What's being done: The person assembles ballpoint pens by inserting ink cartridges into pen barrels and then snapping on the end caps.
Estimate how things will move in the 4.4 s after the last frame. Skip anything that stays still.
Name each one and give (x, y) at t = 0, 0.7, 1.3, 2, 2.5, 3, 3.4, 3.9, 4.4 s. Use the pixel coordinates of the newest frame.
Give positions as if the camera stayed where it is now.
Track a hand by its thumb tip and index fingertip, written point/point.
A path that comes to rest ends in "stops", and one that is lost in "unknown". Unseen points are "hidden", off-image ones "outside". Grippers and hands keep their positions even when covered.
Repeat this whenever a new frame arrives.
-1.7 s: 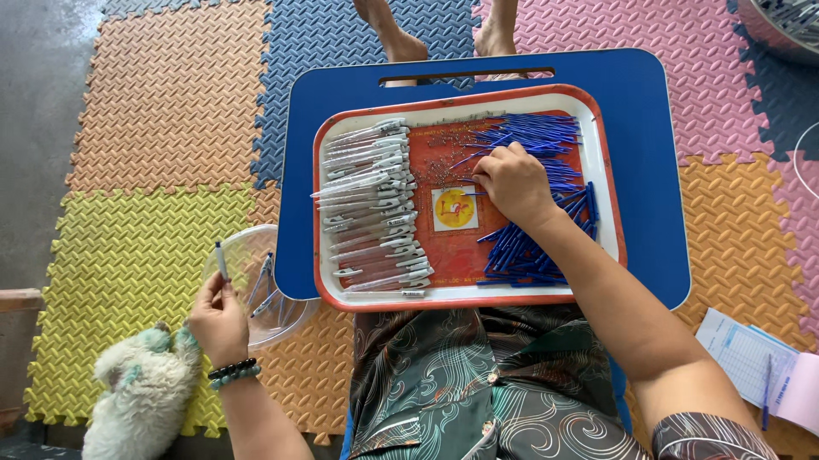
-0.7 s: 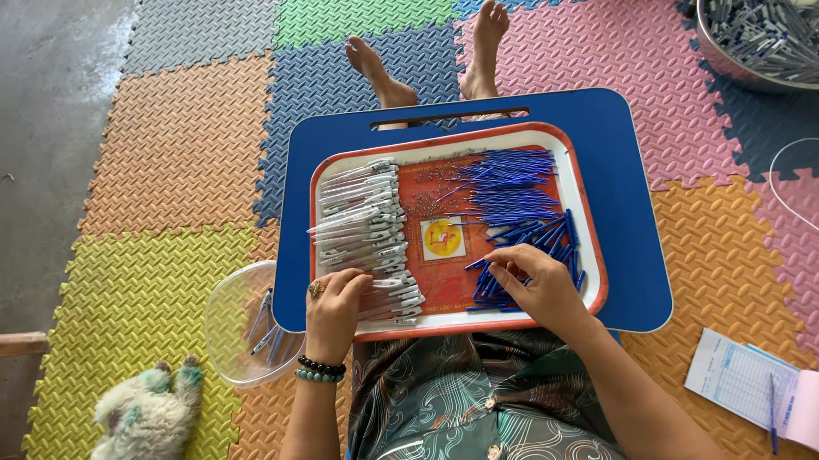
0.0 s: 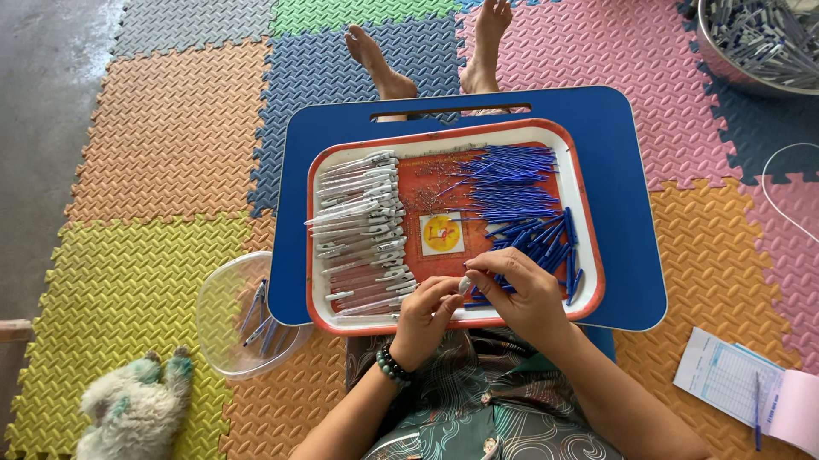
white pen barrel: (462, 289) (462, 289) (460, 281) (460, 279) (461, 282) (460, 281) (442, 270) (449, 272) (458, 274)
blue ink cartridge: hidden hidden (533, 218) (534, 223) (493, 244) (468, 255) hidden hidden hidden
blue pen end cap: hidden hidden hidden hidden hidden hidden (469, 263) (472, 237) (470, 249)
left hand: (460, 296)/(464, 282) (457, 296)/(463, 282) (456, 293)/(461, 278) (457, 292)/(460, 274) (457, 293)/(461, 276) (456, 293)/(458, 275) (447, 285)/(444, 264) (449, 287)/(448, 267) (457, 292)/(458, 270)
right hand: (470, 274)/(468, 263) (472, 281)/(467, 278) (546, 217)/(552, 215) (567, 213)/(563, 215) (532, 217)/(529, 217) (480, 232)/(469, 228) (468, 264)/(472, 259) (472, 241)/(475, 235) (476, 243)/(476, 242)

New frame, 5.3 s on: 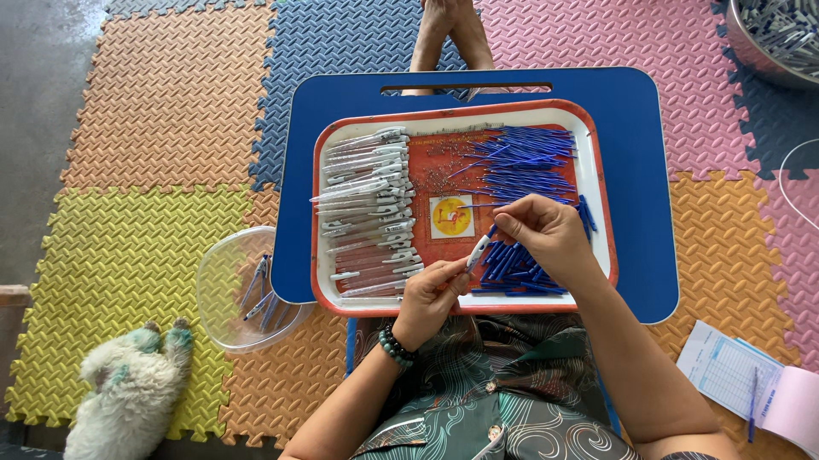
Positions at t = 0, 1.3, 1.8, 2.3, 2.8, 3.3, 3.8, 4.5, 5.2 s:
white pen barrel: (475, 256) (474, 255) (438, 255) (223, 255) hidden hidden hidden hidden hidden
white pen barrel: hidden hidden hidden hidden hidden (382, 232) (401, 232) (463, 259) (462, 256)
left hand: (464, 276)/(471, 257) (464, 276)/(469, 259) (432, 276)/(438, 259) (226, 271)/(219, 263) (357, 242)/(364, 227) (368, 236)/(374, 228) (397, 237)/(401, 222) (460, 269)/(466, 254) (461, 269)/(465, 253)
right hand: (499, 217)/(496, 211) (489, 231)/(481, 231) (463, 203)/(466, 200) (464, 206)/(474, 201) (475, 216)/(475, 205) (481, 215)/(471, 194) (497, 219)/(496, 202) (476, 246)/(477, 236) (553, 200)/(557, 195)

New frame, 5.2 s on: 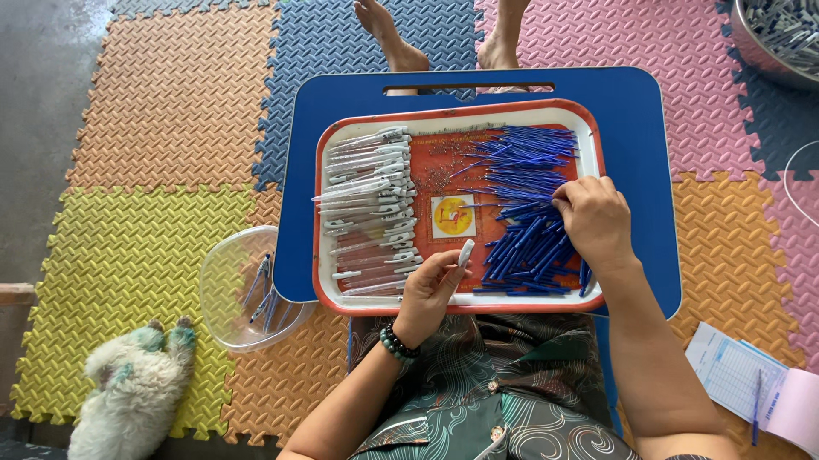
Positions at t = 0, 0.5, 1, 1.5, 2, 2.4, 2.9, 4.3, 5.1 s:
white pen barrel: (463, 257) (464, 254) (470, 260) (467, 258) (468, 258) (468, 259) (467, 256) (477, 247) (479, 249)
blue ink cartridge: (537, 202) (506, 230) (504, 229) hidden hidden hidden hidden hidden hidden
blue pen end cap: hidden hidden hidden (525, 225) (494, 239) (489, 241) (480, 237) (491, 227) hidden
right hand: (555, 201)/(559, 196) (538, 222)/(535, 222) (520, 216)/(531, 194) (540, 231)/(532, 222) (512, 237)/(507, 233) (507, 231)/(500, 227) (485, 228)/(484, 221) (491, 220)/(486, 223) (493, 225)/(490, 230)

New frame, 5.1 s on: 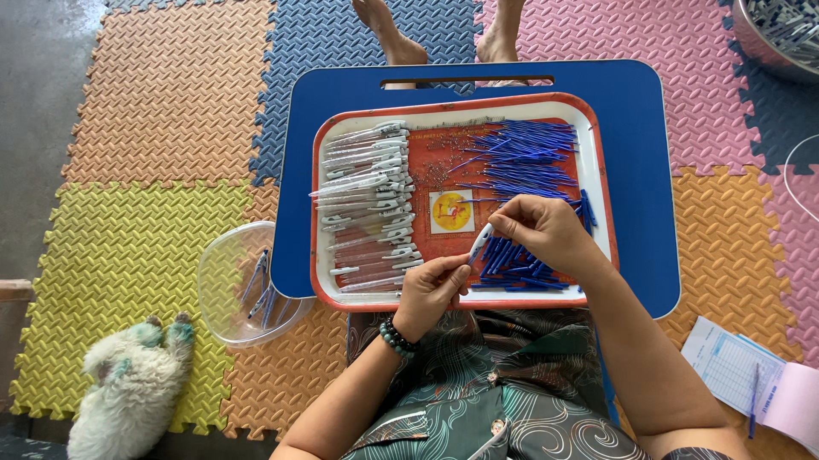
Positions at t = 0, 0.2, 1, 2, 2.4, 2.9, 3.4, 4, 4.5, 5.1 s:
white pen barrel: (479, 244) (477, 242) (466, 239) (467, 250) (468, 250) (469, 254) (467, 254) (470, 255) (240, 224) hidden
left hand: (466, 269)/(470, 256) (465, 266)/(470, 253) (456, 266)/(463, 250) (457, 270)/(464, 257) (457, 271)/(464, 258) (458, 275)/(466, 262) (458, 274)/(465, 262) (458, 273)/(467, 261) (257, 251)/(250, 237) (320, 256)/(326, 246)
right hand: (493, 220)/(490, 225) (490, 215)/(486, 221) (505, 214)/(507, 184) (489, 257)/(480, 242) (488, 258)/(478, 242) (487, 262)/(478, 249) (488, 258)/(478, 244) (488, 256)/(480, 245) (485, 257)/(474, 241) (484, 254)/(474, 242)

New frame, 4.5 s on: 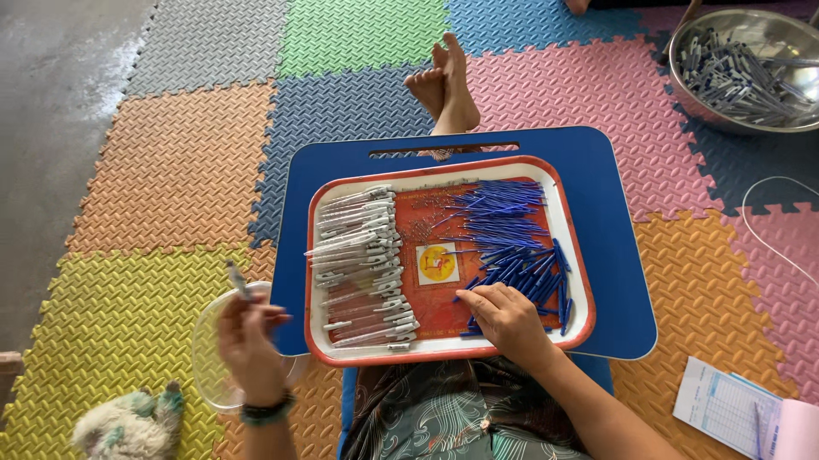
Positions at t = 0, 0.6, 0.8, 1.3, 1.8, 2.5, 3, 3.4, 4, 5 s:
white pen barrel: hidden hidden (382, 305) (397, 298) (454, 309) (446, 307) (439, 301) (440, 296) (452, 301) (450, 303)
blue ink cartridge: hidden (467, 251) (467, 251) (467, 251) (467, 251) (467, 251) (461, 251) (468, 263) (471, 269) (454, 278)
left hand: (255, 310)/(249, 296) (315, 312)/(321, 302) (370, 318)/(376, 310) (389, 311)/(393, 298) (450, 325)/(457, 313) (442, 322)/(447, 304) (438, 315)/(444, 296) (440, 313)/(442, 291) (447, 314)/(452, 291) (446, 315)/(450, 291)
right hand: (471, 305)/(459, 290) (468, 302)/(458, 292) (469, 302)/(459, 292) (468, 295)/(461, 288) (466, 294)/(464, 282) (481, 279)/(474, 266) (472, 246)/(475, 247) (478, 264)/(473, 257) (480, 251)/(473, 256) (453, 273)/(445, 273)

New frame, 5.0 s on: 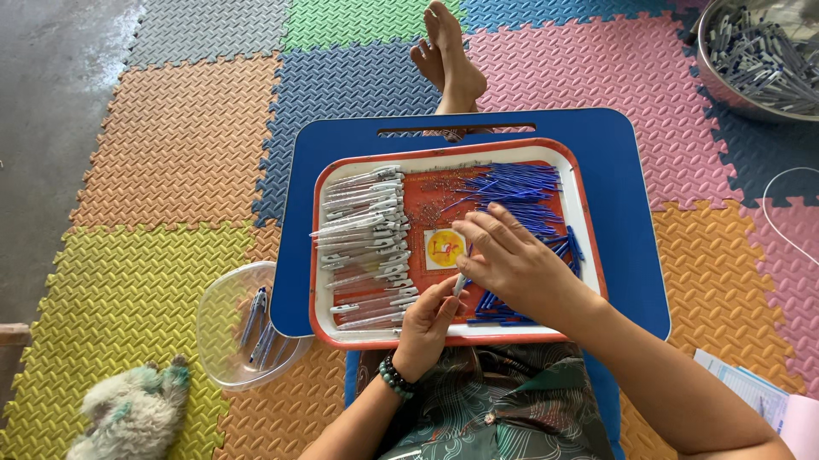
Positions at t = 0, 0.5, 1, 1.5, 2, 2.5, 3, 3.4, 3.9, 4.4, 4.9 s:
blue pen end cap: hidden hidden hidden hidden (546, 257) (551, 246) (502, 244) (487, 265) (483, 267) (479, 254) (481, 258)
right hand: (465, 257)/(456, 257) (522, 235)/(518, 226) (581, 256)/(581, 247) (553, 271)/(544, 259) (551, 264)/(547, 253) (551, 262)/(554, 236) (507, 257)/(501, 230) (500, 258)/(486, 255) (494, 260)/(489, 260) (487, 242)/(484, 233) (486, 250)/(485, 246)

